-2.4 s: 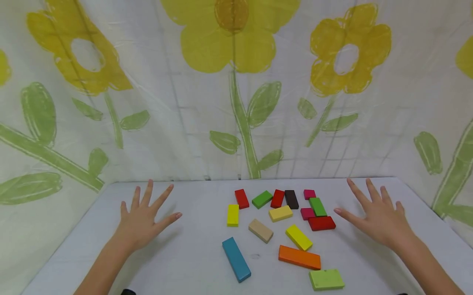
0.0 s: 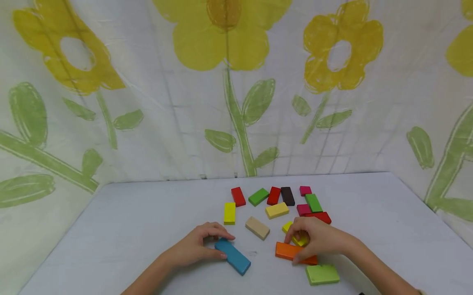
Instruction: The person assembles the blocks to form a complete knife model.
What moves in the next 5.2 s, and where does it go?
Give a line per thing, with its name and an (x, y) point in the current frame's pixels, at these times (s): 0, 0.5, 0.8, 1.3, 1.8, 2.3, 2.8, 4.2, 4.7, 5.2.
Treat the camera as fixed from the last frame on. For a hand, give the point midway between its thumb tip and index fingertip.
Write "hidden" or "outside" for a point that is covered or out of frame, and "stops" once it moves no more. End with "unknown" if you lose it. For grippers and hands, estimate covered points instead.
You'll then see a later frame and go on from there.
long blue block: (233, 256) (231, 251) (231, 251) (226, 246) (219, 240) (218, 238) (216, 236) stops
long orange block: (296, 253) (295, 253) (292, 253) (275, 247) (262, 251) (259, 243) (253, 230) stops
tan wooden block: (257, 228) (257, 228) (257, 228) (257, 228) (255, 226) (251, 220) (246, 216) stops
left hand: (228, 246) (226, 247) (225, 247) (220, 245) (214, 239) (212, 238) (211, 236) stops
right hand: (286, 252) (285, 252) (284, 252) (265, 249) (253, 252) (249, 244) (243, 232) (242, 234) (242, 234) (246, 229)

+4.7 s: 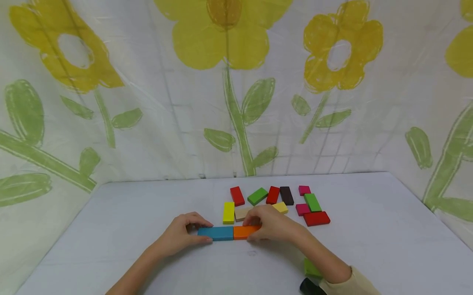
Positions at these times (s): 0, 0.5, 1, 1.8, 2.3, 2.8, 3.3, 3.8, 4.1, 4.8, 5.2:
bright yellow block: (293, 233) (293, 233) (293, 233) (292, 230) (292, 229) (290, 230) (286, 229) (283, 230) stops
right hand: (242, 234) (245, 229) (263, 223) (285, 228) (285, 230) (284, 232) (281, 230) (277, 230) (276, 230) (276, 231) (280, 228)

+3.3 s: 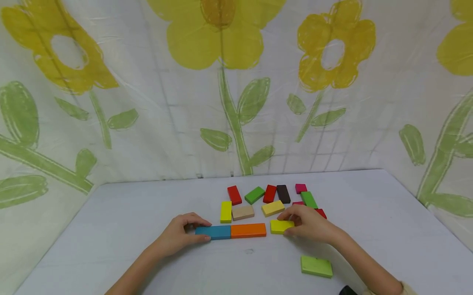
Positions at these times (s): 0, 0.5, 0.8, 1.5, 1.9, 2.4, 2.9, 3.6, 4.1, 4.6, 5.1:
light green block: (316, 266) (316, 266) (316, 266) (316, 266) (316, 266) (316, 266) (316, 266) (316, 264) (312, 247) (304, 226) (302, 224)
right hand: (277, 228) (274, 229) (272, 229) (272, 230) (277, 226) (293, 237) (306, 261) (308, 264) (303, 247) (295, 227) (293, 226)

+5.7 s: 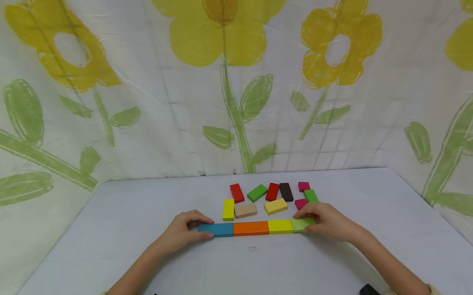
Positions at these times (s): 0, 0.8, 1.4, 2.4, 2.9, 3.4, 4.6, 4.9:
red block: hidden hidden hidden (316, 213) (317, 213) (328, 216) (326, 223) (326, 223)
right hand: (294, 226) (294, 227) (294, 227) (313, 214) (314, 215) (324, 218) (323, 225) (322, 225)

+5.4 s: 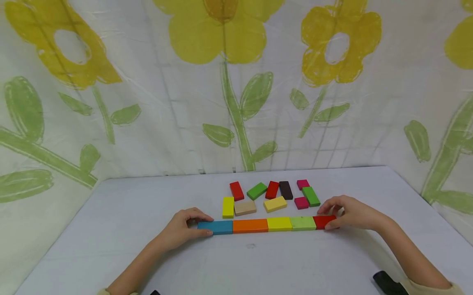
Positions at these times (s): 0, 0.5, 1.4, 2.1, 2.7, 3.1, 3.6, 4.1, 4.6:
right hand: (319, 221) (302, 208) (243, 200) (225, 207) (219, 208) (217, 208) (217, 207) (219, 202) (226, 203)

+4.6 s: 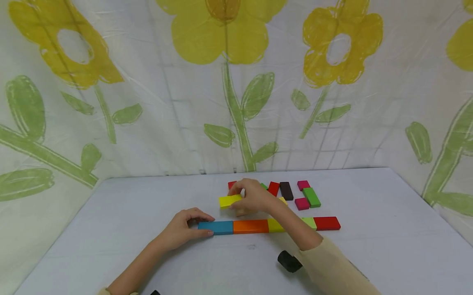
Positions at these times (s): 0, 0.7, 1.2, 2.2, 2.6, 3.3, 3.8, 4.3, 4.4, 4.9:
bright yellow block: (231, 202) (238, 211) (248, 221) (258, 235) stops
left hand: (210, 226) (212, 226) (211, 226) (212, 226) (212, 226) (212, 226) (211, 226) (216, 225) (218, 224) (223, 225)
right hand: (226, 204) (233, 213) (243, 222) (253, 237) (252, 239) (252, 240) (252, 239) (253, 238) (252, 237) (255, 229)

